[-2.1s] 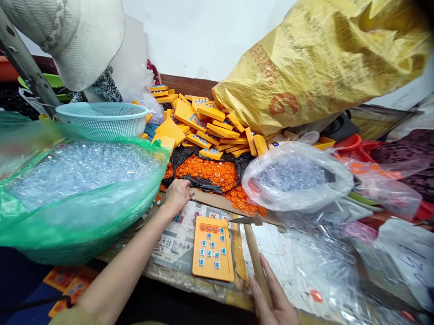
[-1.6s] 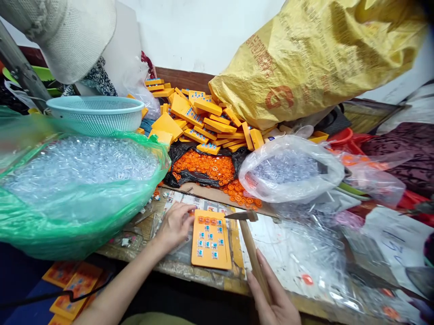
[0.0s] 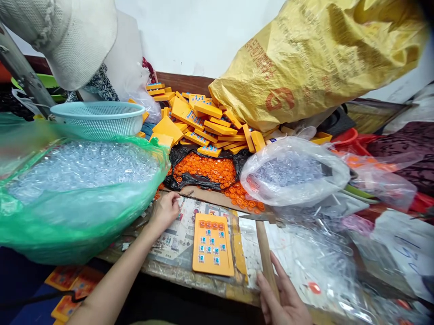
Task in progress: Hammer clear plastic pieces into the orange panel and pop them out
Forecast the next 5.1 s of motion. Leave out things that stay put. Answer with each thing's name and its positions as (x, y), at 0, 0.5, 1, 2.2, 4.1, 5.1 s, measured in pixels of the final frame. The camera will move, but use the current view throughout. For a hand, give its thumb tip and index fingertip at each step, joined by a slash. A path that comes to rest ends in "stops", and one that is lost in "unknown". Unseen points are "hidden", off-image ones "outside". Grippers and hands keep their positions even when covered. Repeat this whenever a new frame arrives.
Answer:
wooden-handled hammer: (264, 251) (264, 249) (256, 259) (262, 257) (259, 253) hidden
left hand: (177, 201)/(181, 198) (185, 183)/(188, 180) (187, 223)/(192, 221) (191, 187)/(191, 184) (200, 210)/(200, 203) (192, 240)/(198, 226)
right hand: (259, 269)/(271, 255) (259, 269)/(270, 254) (258, 284)/(260, 262) (258, 274)/(269, 260) (255, 275)/(263, 258) unknown

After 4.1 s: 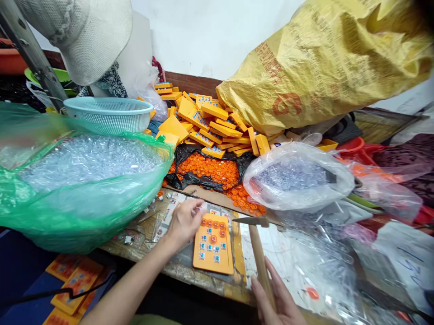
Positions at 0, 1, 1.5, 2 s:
left hand: (202, 209)/(202, 202) (193, 237)/(199, 224) (200, 246)/(206, 225) (188, 198)/(191, 195)

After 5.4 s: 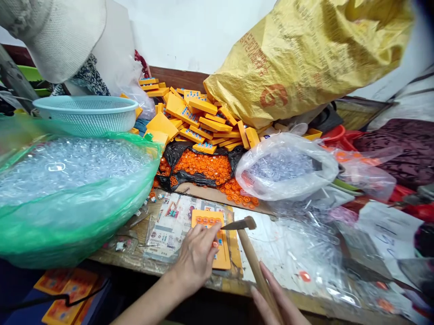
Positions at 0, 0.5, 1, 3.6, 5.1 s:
wooden-handled hammer: hidden hidden (264, 254) (257, 259) (244, 229)
left hand: (212, 245)/(223, 223) (211, 246)/(216, 220) (177, 183)/(182, 183) (195, 242)/(192, 222) (195, 229)/(193, 212)

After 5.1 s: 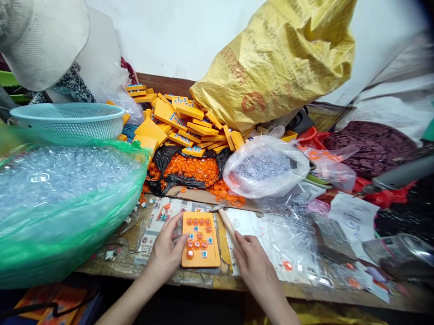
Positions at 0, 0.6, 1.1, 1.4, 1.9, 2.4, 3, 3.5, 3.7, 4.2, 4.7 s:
wooden-handled hammer: (229, 227) (246, 263) stops
orange plastic panel: (200, 239) (202, 246) (193, 253) (193, 253) (191, 247) (191, 250) (194, 254) (195, 267) (198, 273) stops
left hand: (185, 232)/(183, 215) (199, 234)/(197, 226) (187, 244)/(185, 230) (199, 252)/(186, 231) (201, 258)/(183, 239) (203, 261)/(186, 247) (205, 263)/(188, 250) (202, 256)/(192, 240) (196, 251)/(194, 244) (193, 243)/(202, 243) (194, 242)/(199, 237)
right hand: (234, 247)/(230, 234) (239, 232)/(226, 224) (242, 230)/(240, 230) (228, 245)/(227, 238) (210, 256)/(212, 255) (209, 259)/(217, 245) (212, 266)/(224, 263) (307, 230)/(298, 228) (303, 224)/(295, 224) (235, 254)/(219, 245) (216, 265)/(200, 255)

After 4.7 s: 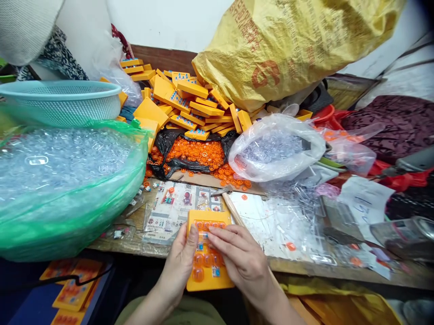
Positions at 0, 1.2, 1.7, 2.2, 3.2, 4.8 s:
orange plastic panel: (207, 250) (208, 244) (205, 241) (203, 224) (201, 222) (179, 229)
left hand: (200, 223)/(204, 217) (194, 229)/(194, 216) (195, 233)/(189, 216) (191, 206)/(190, 200) (208, 247)/(191, 197) (185, 239)/(177, 200)
right hand: (223, 243)/(206, 235) (212, 241)/(215, 233) (214, 238)/(220, 236) (228, 218)/(236, 201) (225, 239)/(216, 236) (96, 161)/(68, 157)

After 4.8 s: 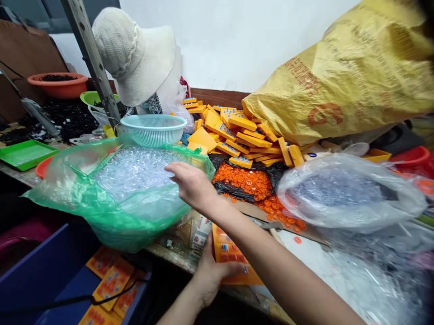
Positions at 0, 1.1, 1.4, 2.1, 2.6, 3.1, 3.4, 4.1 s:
orange plastic panel: (234, 257) (251, 272) (249, 271) (245, 272) (207, 241) (205, 245) (209, 237) (209, 237)
orange plastic panel: (296, 155) (296, 155) (296, 155) (296, 155) (296, 155) (296, 155) (296, 151) (266, 261)
left hand: (249, 270)/(228, 225) (231, 248)/(231, 238) (235, 250)/(230, 233) (235, 260)/(216, 233) (201, 225)/(196, 219) (222, 214)/(222, 215) (222, 209)/(223, 213) (222, 213)/(224, 210)
right hand: (179, 179)/(163, 173) (259, 285)/(239, 266) (270, 293)/(242, 273) (241, 266)/(253, 243) (207, 245)/(225, 222) (242, 181)/(240, 174) (286, 151)/(293, 144) (263, 229)/(252, 222)

